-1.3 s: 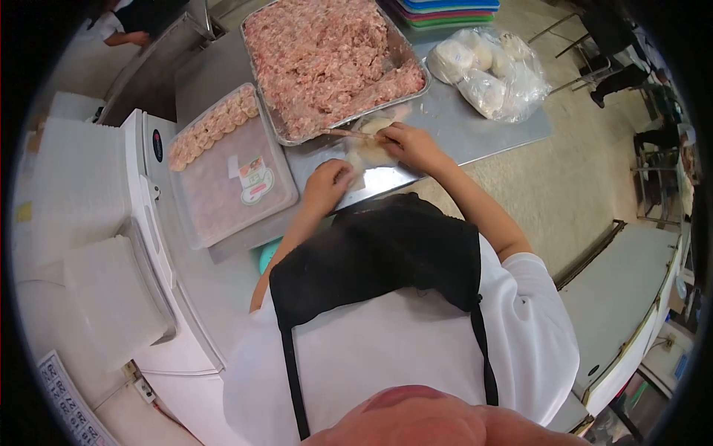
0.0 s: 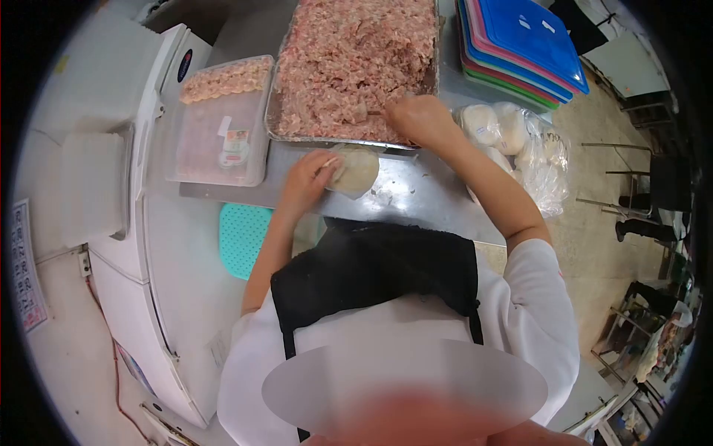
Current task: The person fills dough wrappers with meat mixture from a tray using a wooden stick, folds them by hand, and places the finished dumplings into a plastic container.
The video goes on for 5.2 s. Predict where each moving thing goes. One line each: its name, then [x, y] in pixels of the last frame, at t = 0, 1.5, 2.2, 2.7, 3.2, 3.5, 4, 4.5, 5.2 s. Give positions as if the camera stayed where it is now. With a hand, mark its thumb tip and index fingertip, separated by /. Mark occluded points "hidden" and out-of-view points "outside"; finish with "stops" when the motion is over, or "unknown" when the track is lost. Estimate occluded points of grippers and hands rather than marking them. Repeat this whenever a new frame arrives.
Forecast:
wooden stick: [381, 113] [322, 93] [339, 83] [363, 94] [349, 98] [391, 77] [315, 114] [240, 142] [229, 139]
dumpling wrapper / dumpling: [343, 166] [300, 96] [280, 76] [314, 89] [316, 95] [303, 94] [293, 106] [219, 134] [198, 126]
left hand: [334, 167]/[336, 158] [254, 72]/[297, 62] [287, 84]/[290, 54] [345, 101]/[345, 76] [333, 106]/[327, 97] [325, 108]/[319, 77] [303, 129]/[310, 90] [228, 157]/[230, 135] [205, 147]/[207, 128]
right hand: [389, 117]/[402, 117] [341, 113]/[348, 109] [375, 101]/[382, 102] [406, 116]/[405, 109] [392, 106]/[389, 93] [427, 94]/[425, 85] [361, 131]/[363, 112] [268, 157]/[275, 139] [246, 164]/[253, 145]

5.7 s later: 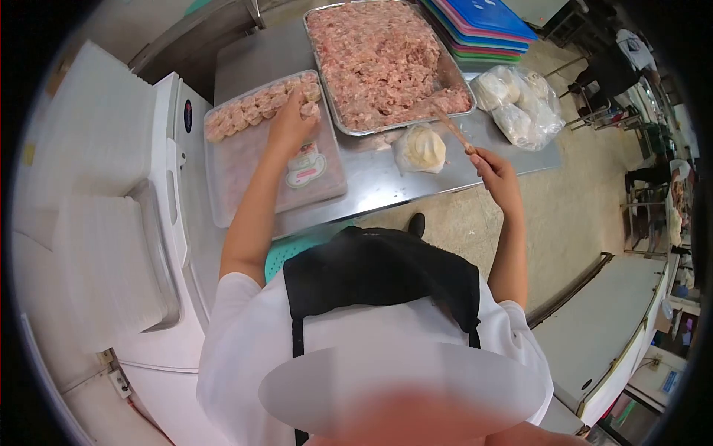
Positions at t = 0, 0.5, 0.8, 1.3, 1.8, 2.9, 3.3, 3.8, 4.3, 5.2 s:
wooden stick: [455, 130] [465, 120] [448, 85] [441, 98] [441, 98] [416, 79] [409, 65] [441, 73] [444, 81] [452, 89]
dumpling wrapper / dumpling: hidden hidden hidden [432, 145] [394, 148] [367, 82] [371, 75] [403, 68] [403, 93] [413, 93]
left hand: [313, 119]/[303, 89] [302, 119]/[289, 85] [329, 117]/[323, 89] [442, 153]/[441, 140] [391, 131]/[388, 135] [332, 60]/[360, 56] [334, 48]/[368, 47] [416, 72]/[400, 42] [424, 100]/[408, 92] [435, 100]/[420, 83]
right hand: [472, 158]/[469, 154] [474, 137]/[469, 130] [471, 88]/[474, 90] [453, 96]/[457, 99] [454, 95]/[453, 100] [441, 89]/[436, 82] [451, 86]/[444, 76] [469, 86]/[463, 95] [473, 86]/[464, 78] [487, 92]/[479, 84]

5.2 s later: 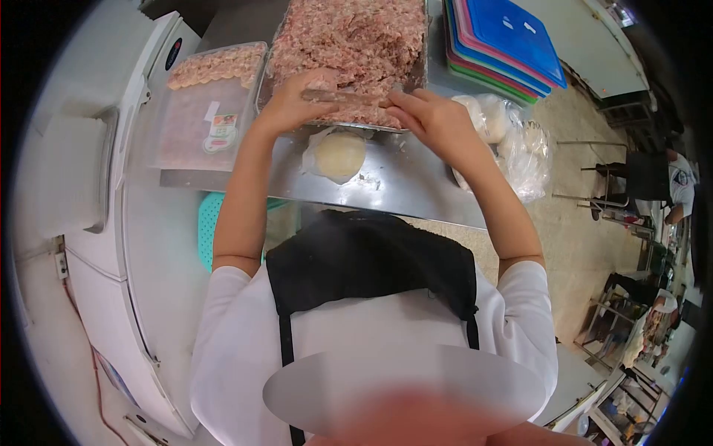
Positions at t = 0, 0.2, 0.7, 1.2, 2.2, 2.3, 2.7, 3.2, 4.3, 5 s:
wooden stick: [349, 98] [361, 79] [343, 127] [377, 175] [414, 157] [407, 181] [466, 229] [486, 229] [481, 232] [465, 310]
dumpling wrapper / dumpling: [319, 93] [305, 92] [215, 102] [224, 86] [205, 264] stops
stainless steel table: [345, 129] [345, 129] [345, 129] [345, 129] [345, 129] [345, 129] [345, 129] [350, 111] [358, 115] [347, 197]
left hand: [337, 105]/[332, 82] [321, 106]/[315, 77] [222, 115]/[218, 93] [245, 82]/[234, 51] [349, 171]/[348, 152] [347, 172]/[346, 152] [232, 200]/[237, 200] [219, 189]/[242, 168] [216, 193]/[243, 170] [217, 274]/[239, 255]
right hand: [401, 112]/[397, 99] [404, 102]/[402, 88] [362, 140]/[363, 135] [376, 213]/[376, 204] [431, 186]/[434, 191] [424, 204]/[435, 208] [455, 237]/[455, 252] [470, 216]/[464, 227] [467, 219]/[461, 227] [450, 300]/[445, 308]

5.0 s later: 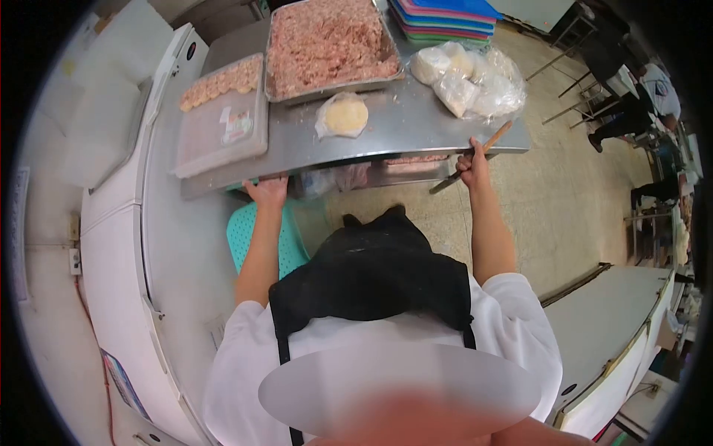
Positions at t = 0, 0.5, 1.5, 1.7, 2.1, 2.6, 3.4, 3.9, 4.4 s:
wooden stick: [491, 140] [502, 173] [368, 92] [337, 85] [298, 89] [316, 114] [321, 106] [355, 106] [340, 87]
dumpling wrapper / dumpling: hidden hidden [353, 146] [350, 144] [329, 135] [302, 160] [298, 159] [278, 128] [312, 91]
stainless steel table: [351, 93] [359, 126] [333, 144] stops
left hand: [238, 180]/[262, 158] [241, 211]/[266, 190] [351, 160]/[353, 149] [348, 150]/[348, 150] [318, 128]/[323, 126] [298, 153]/[307, 153] [296, 149]/[302, 145] [267, 123]/[273, 117] [272, 87]/[300, 74]
right hand: [472, 137]/[473, 149] [482, 173]/[482, 186] [386, 111]/[392, 115] [363, 91]/[368, 90] [321, 85]/[331, 83] [330, 110]/[342, 110] [332, 100]/[340, 101] [360, 102]/[369, 107] [371, 93]/[368, 85]

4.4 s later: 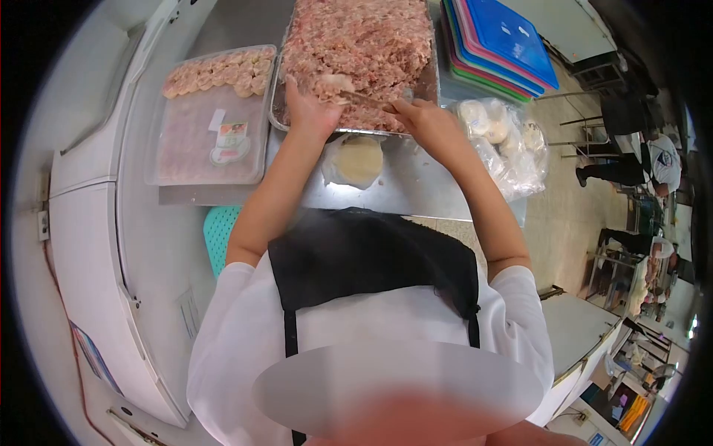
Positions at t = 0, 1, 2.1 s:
dumpling wrapper / dumpling: [332, 88] [336, 98] [340, 103]
left hand: [288, 74]/[322, 62] [357, 121]/[370, 89] [350, 115]/[353, 88]
right hand: [401, 118]/[399, 106] [419, 130]/[413, 116] [423, 124]/[416, 109]

